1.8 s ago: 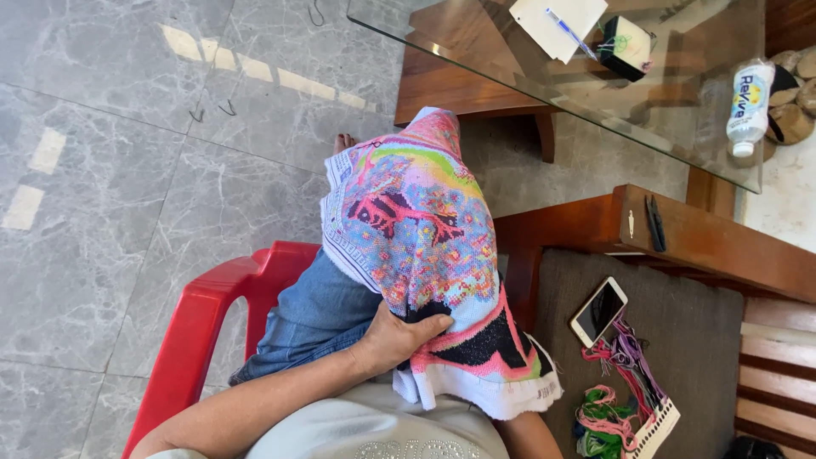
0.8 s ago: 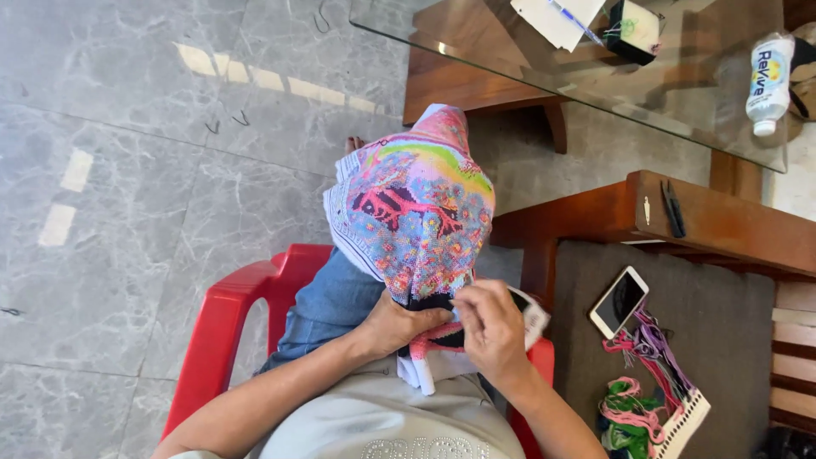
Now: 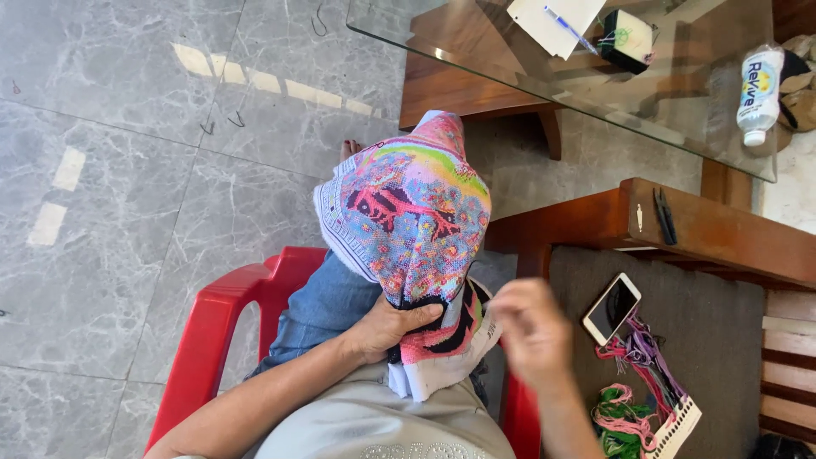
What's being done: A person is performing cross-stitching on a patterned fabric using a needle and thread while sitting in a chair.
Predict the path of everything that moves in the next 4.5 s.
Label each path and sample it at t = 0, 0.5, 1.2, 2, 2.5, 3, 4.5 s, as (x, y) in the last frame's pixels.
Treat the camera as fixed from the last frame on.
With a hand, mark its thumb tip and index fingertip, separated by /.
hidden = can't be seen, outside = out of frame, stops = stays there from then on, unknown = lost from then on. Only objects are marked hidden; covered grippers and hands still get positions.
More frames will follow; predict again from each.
needle with black thread: (482, 303) (454, 305) (450, 304) (455, 303) (446, 308) (478, 421) (451, 307)
right hand: (499, 307)/(495, 306) (464, 316)/(459, 303) (467, 309)/(457, 301) (464, 306)/(461, 307) (447, 319)/(446, 317) (483, 428)/(482, 422) (471, 306)/(459, 304)

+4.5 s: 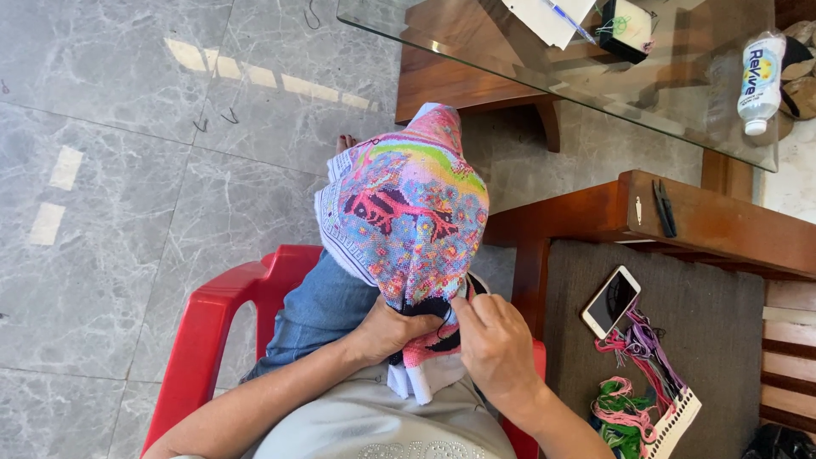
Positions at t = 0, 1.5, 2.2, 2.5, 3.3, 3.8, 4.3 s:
needle with black thread: (449, 305) (451, 298) (454, 294) (449, 311) (446, 308) (443, 370) (470, 359)
left hand: (443, 318)/(442, 292) (448, 302)/(451, 278) (445, 328)/(450, 298) (449, 332)/(451, 299) (439, 314)/(443, 297) (437, 322)/(441, 301) (437, 326)/(441, 306)
right hand: (469, 304)/(458, 302) (463, 293)/(451, 302) (478, 309)/(462, 285) (450, 348)/(457, 323) (464, 317)/(453, 311) (449, 409)/(448, 414) (490, 384)/(484, 376)

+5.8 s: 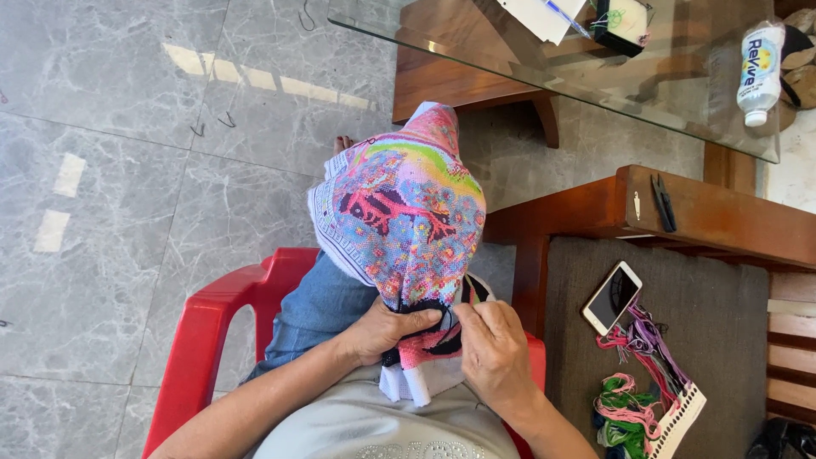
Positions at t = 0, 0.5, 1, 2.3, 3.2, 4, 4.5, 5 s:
needle with black thread: (450, 310) (445, 307) (456, 306) (580, 351) (452, 308) stops
right hand: (473, 314)/(456, 308) (456, 311)/(452, 305) (467, 307)/(465, 309) (616, 383)/(630, 380) (462, 317)/(459, 308) (477, 308)/(458, 303) (460, 302)/(454, 309) (457, 303)/(463, 315)

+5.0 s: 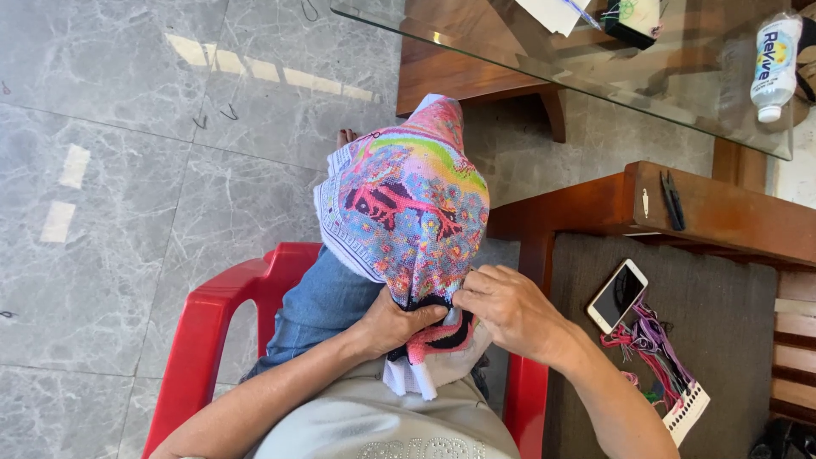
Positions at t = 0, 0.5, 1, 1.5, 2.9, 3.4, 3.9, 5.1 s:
needle with black thread: (453, 301) (452, 301) (452, 301) (459, 294) (484, 400) (474, 325) (455, 314) (452, 310)
left hand: (446, 308)/(447, 281) (445, 307)/(446, 279) (444, 307)/(443, 279) (450, 320)/(453, 280) (443, 332)/(451, 300) (443, 317)/(450, 293) stops
right hand: (461, 300)/(466, 312) (461, 299)/(448, 308) (459, 299)/(444, 306) (468, 308)/(463, 286) (499, 416)/(494, 426) (491, 333)/(482, 325) (465, 322)/(461, 311) (462, 317)/(458, 308)

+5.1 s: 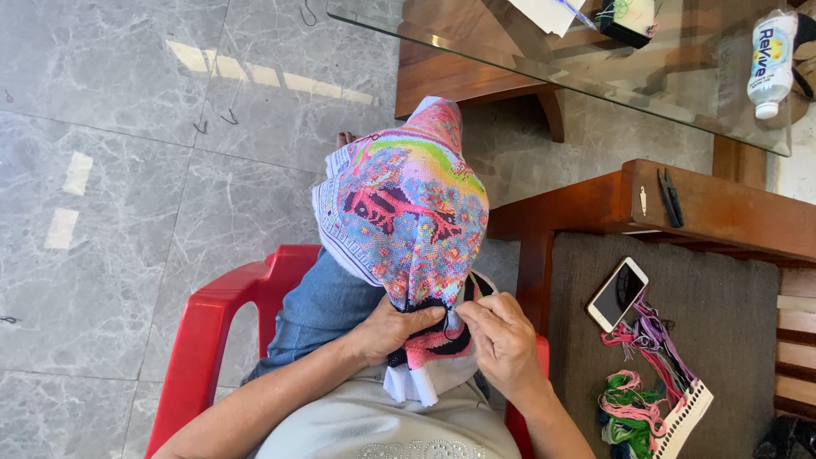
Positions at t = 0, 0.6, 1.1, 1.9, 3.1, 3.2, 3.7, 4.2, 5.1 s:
colorful cross-stitch fabric: (411, 245) (411, 245) (411, 247) (411, 249) (425, 248) (428, 247) (428, 247) (411, 237) (400, 236)
needle with black thread: (453, 309) (451, 311) (456, 311) (542, 329) (532, 342) (518, 334) (516, 304) (560, 293) (478, 305)
left hand: (442, 311)/(446, 290) (442, 312)/(445, 292) (451, 324)/(454, 297) (449, 329)/(455, 295) (437, 317)/(431, 315) (463, 314)/(471, 313) (513, 331)/(522, 313) (416, 334)/(419, 332) (481, 324)/(478, 320)
right hand: (463, 315)/(459, 306) (460, 316)/(457, 310) (467, 314)/(464, 314) (613, 341)/(604, 332) (548, 348)/(546, 340) (536, 344)/(532, 335) (533, 311)/(526, 313) (565, 295)/(560, 298) (485, 307)/(481, 306)

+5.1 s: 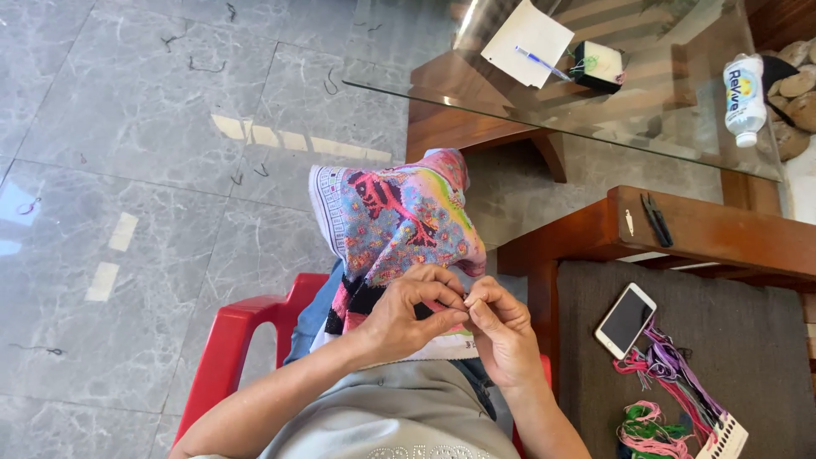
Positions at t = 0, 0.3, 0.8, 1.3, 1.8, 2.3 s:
needle with black thread: (465, 303) (456, 309) (439, 303) (411, 320) (375, 303) (348, 291)
left hand: (466, 317)/(465, 315) (454, 311)/(452, 317) (428, 292)/(433, 302) (392, 319)/(383, 325) (361, 300)/(354, 302) (346, 296)/(345, 295)
right hand: (474, 307)/(470, 306) (464, 311)/(460, 312) (457, 300)/(452, 304) (448, 315)/(441, 316) (376, 337)/(377, 339) (468, 266)/(471, 257)

